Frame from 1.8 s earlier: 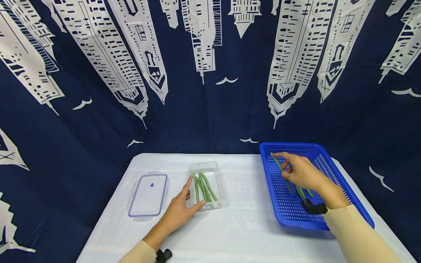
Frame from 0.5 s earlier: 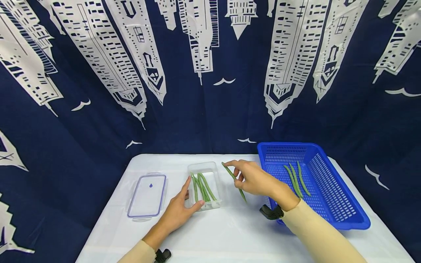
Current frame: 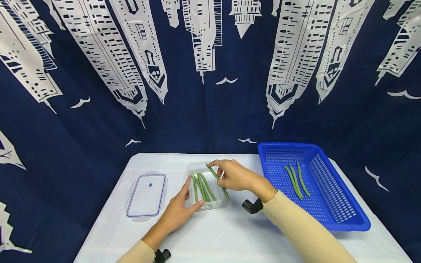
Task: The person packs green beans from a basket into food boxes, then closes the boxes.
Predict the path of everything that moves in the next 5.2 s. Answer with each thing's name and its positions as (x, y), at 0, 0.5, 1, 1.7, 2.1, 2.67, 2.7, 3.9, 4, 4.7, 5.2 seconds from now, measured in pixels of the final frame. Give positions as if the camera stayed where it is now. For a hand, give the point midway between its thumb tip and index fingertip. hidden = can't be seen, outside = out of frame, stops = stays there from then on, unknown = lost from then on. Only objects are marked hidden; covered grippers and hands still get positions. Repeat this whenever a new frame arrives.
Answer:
green bean: (219, 180) (209, 184) stops
right hand: (218, 173) (208, 176) (208, 176) (215, 173) (226, 168) (258, 160) (260, 160) (293, 175) (293, 175) (289, 176) (289, 176)

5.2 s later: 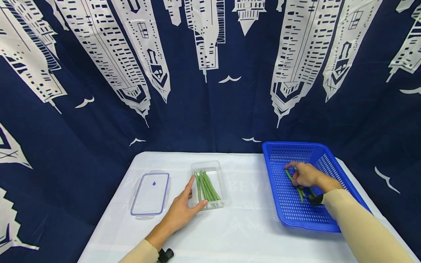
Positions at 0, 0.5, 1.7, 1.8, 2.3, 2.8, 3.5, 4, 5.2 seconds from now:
green bean: (295, 184) (297, 182) (292, 174) (290, 174) (283, 172) (271, 170) (254, 174) (242, 175) (217, 178)
right hand: (295, 176) (295, 173) (288, 163) (287, 163) (279, 162) (268, 163) (251, 168) (239, 170) (215, 174)

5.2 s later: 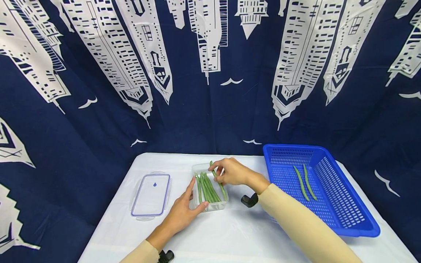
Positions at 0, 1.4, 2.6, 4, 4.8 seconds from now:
right hand: (216, 176) (222, 172) (263, 163) (298, 178) (299, 179)

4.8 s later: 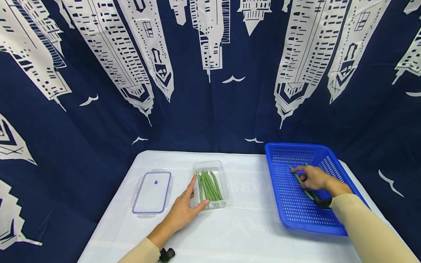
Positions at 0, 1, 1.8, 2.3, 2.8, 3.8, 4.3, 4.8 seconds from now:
green bean: (301, 182) (301, 178) (298, 173) (294, 170) (289, 169) (255, 175) (237, 176) (225, 176)
right hand: (301, 179) (301, 174) (298, 169) (293, 166) (287, 166) (256, 171) (239, 172) (226, 172)

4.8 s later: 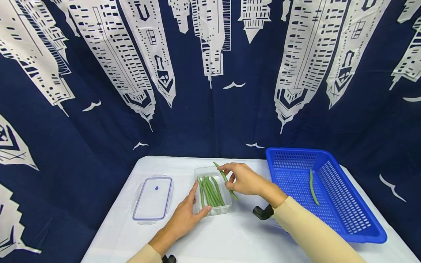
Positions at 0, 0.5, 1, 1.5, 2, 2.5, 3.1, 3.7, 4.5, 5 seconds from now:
green bean: (226, 180) (221, 184) (221, 184) (219, 190) stops
green bean: (312, 187) (312, 187) (312, 187) (312, 187) (312, 187) (312, 187) (312, 187) (312, 187) (316, 184) (319, 182)
right hand: (228, 177) (222, 180) (222, 179) (226, 179) (237, 174) (260, 170) (288, 167) (309, 174) unknown

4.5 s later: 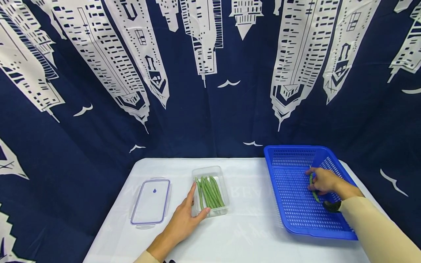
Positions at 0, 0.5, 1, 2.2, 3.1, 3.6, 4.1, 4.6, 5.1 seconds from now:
green bean: (312, 186) (312, 185) (313, 186) (313, 183) (302, 188) (287, 189) (266, 188) (241, 184) (220, 185)

